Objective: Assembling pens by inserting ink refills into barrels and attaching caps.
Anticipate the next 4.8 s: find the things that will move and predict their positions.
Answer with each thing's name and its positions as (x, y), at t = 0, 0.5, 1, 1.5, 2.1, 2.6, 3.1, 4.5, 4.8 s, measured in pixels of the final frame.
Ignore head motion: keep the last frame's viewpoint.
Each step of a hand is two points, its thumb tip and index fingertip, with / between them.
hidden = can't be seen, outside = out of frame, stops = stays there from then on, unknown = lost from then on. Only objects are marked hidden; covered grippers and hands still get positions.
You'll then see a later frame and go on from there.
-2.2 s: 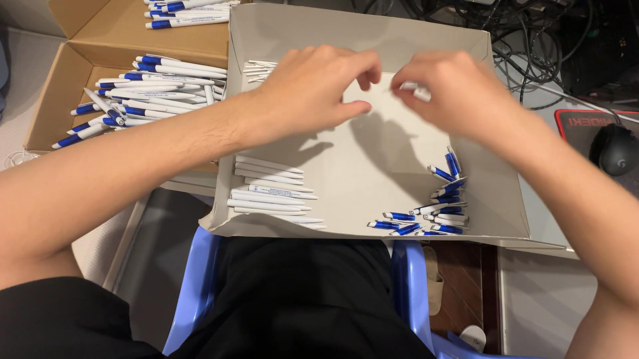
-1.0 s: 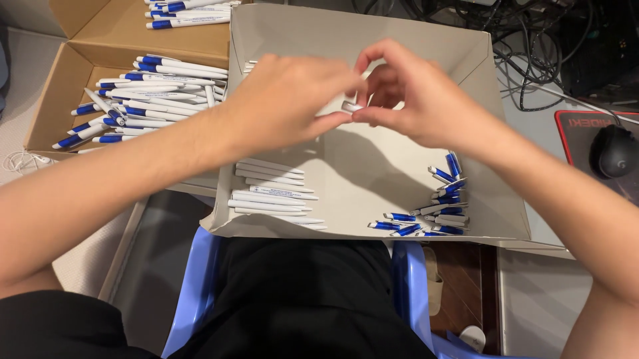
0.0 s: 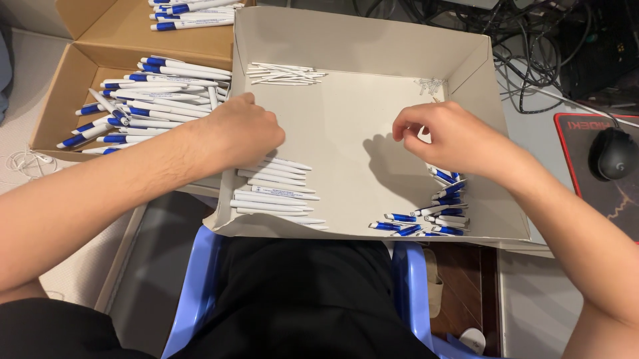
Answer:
white pen barrel with print: hidden hidden hidden (180, 97) (178, 98) (284, 58) (375, 137) (383, 132) (383, 130)
left hand: (256, 146)/(256, 148) (203, 61)/(201, 66) (154, 94)/(158, 98) (168, 102)/(173, 100) (156, 98)/(161, 91) (238, 75)/(248, 58) (348, 142)/(352, 133) (337, 139)/(334, 127) (333, 144)/(335, 127)
right hand: (408, 137)/(399, 142) (408, 141)/(400, 143) (404, 142)/(398, 144) (404, 142)/(398, 145) (406, 140)/(398, 144) (395, 125)/(389, 127) (388, 142)/(383, 145) (388, 138)/(381, 138) (391, 132)/(383, 143)

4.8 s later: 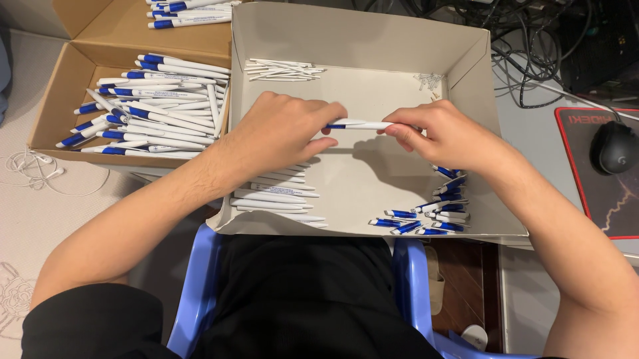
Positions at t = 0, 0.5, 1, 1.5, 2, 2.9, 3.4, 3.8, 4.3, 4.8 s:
white pen barrel with print: (382, 126) (381, 131) (381, 126) (382, 137) (383, 139) stops
blue pen cap with white clip: (334, 126) (335, 131) (334, 128) (335, 136) (336, 137) stops
left hand: (332, 140)/(334, 123) (335, 138)/(328, 134) (334, 138)/(335, 138) (331, 149)/(335, 131) (333, 148)/(333, 137) (332, 151)/(328, 140) stops
right hand: (390, 127)/(383, 139) (391, 129)/(392, 145) (386, 127)/(385, 137) (389, 129)/(392, 147) (388, 140)/(386, 143) (387, 146)/(388, 143) (388, 142)/(389, 148) (388, 137)/(387, 150) (387, 146)/(389, 145) (387, 146)/(389, 148)

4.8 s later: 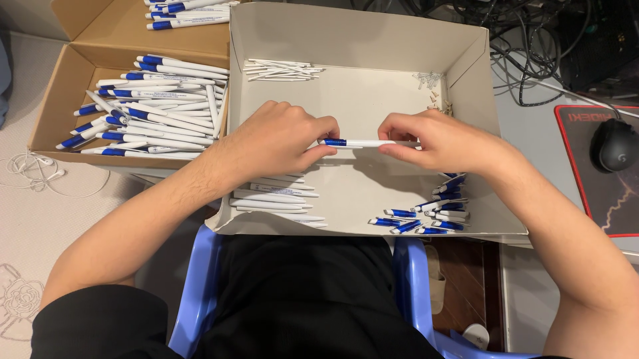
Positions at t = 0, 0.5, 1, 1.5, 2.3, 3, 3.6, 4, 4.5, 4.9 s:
blue pen cap with white clip: (334, 143) (335, 143) (334, 144) (336, 144) (336, 143) (337, 143) (341, 138) (335, 131) (333, 116) (331, 119)
left hand: (331, 155)/(326, 143) (331, 155)/(326, 144) (331, 155)/(325, 144) (329, 154)/(325, 143) (330, 154)/(327, 143) (330, 154)/(326, 145) (328, 137)/(320, 148) (324, 125)/(310, 144) (334, 139)/(326, 124) (330, 142)/(329, 131)
right hand: (385, 147)/(388, 148) (387, 143)/(388, 152) (387, 141)/(389, 154) (387, 144)/(382, 149) (386, 147)/(384, 147) (386, 145)/(386, 147) (386, 141)/(386, 139) stops

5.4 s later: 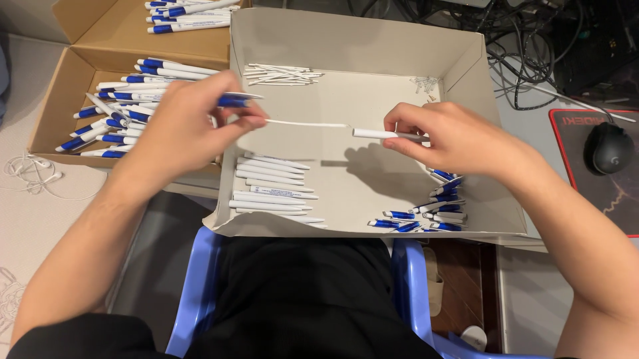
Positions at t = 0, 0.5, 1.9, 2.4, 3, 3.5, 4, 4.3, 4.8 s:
white pen barrel with print: (387, 135) (336, 132) (273, 156) stops
blue pen cap with white clip: (233, 101) (170, 104) (168, 108) (171, 109) (215, 97) (253, 95) (245, 99) (246, 104) (281, 111)
thin white ink refill: (306, 124) (266, 110) (261, 110) (267, 111) (296, 102) (315, 114) (298, 73) hidden hidden
left hand: (264, 120)/(236, 120) (218, 119)/(188, 121) (214, 122)/(184, 126) (216, 121)/(191, 127) (248, 112)/(218, 114) (275, 114)/(256, 104) (247, 109)/(245, 101) (249, 113)/(246, 106) (284, 121)/(289, 87)
right hand: (390, 145)/(393, 134) (340, 137)/(339, 134) (271, 141)/(271, 147) (336, 122)/(339, 122) (402, 67)/(411, 75) (332, 117)/(332, 120) (323, 69)/(323, 77) (303, 59)/(312, 60) (309, 87)/(288, 104)

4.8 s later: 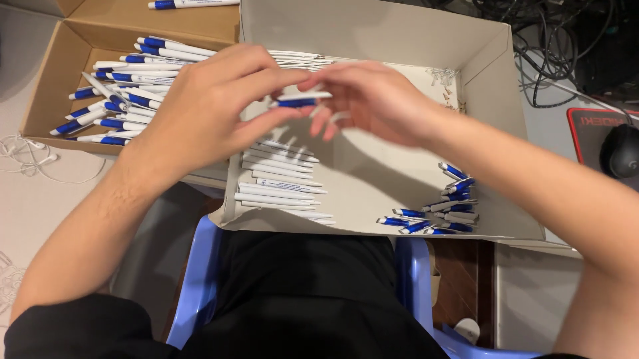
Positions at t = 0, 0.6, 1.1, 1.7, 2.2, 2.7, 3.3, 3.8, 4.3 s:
blue pen cap with white clip: (296, 102) (391, 104) (363, 99) (378, 128) (421, 164) (449, 195) hidden hidden hidden
white pen with blue cap: hidden hidden hidden hidden hidden (149, 77) (161, 80) (152, 46) (367, 136)
left hand: (298, 113)/(306, 77) (387, 73)/(384, 85) (357, 100)/(348, 87) (368, 133)/(358, 116) (335, 113)/(332, 91) (152, 86)/(153, 75) (159, 87)/(160, 87) (150, 48)/(141, 42) (348, 147)/(367, 129)
right hand: (326, 77)/(301, 94) (403, 112)/(380, 105) (452, 97)/(441, 105) (403, 125)/(396, 116) (423, 166)/(414, 164) (459, 196)/(459, 196) (437, 185)/(455, 190) (431, 174)/(437, 176) (378, 161)/(372, 123)

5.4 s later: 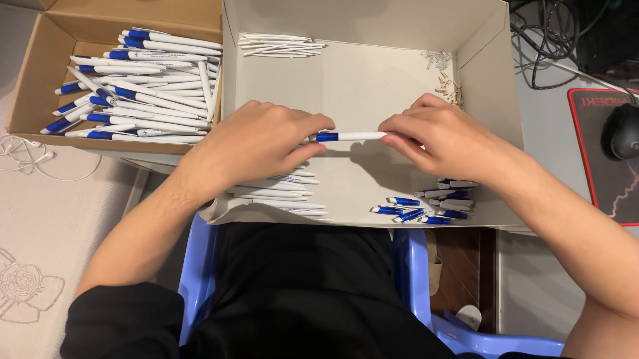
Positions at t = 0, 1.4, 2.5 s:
left hand: (321, 148)/(321, 137) (323, 143)/(322, 131) (326, 150)/(314, 153)
right hand: (383, 137)/(384, 141) (381, 142)/(383, 148) (383, 142)/(390, 155)

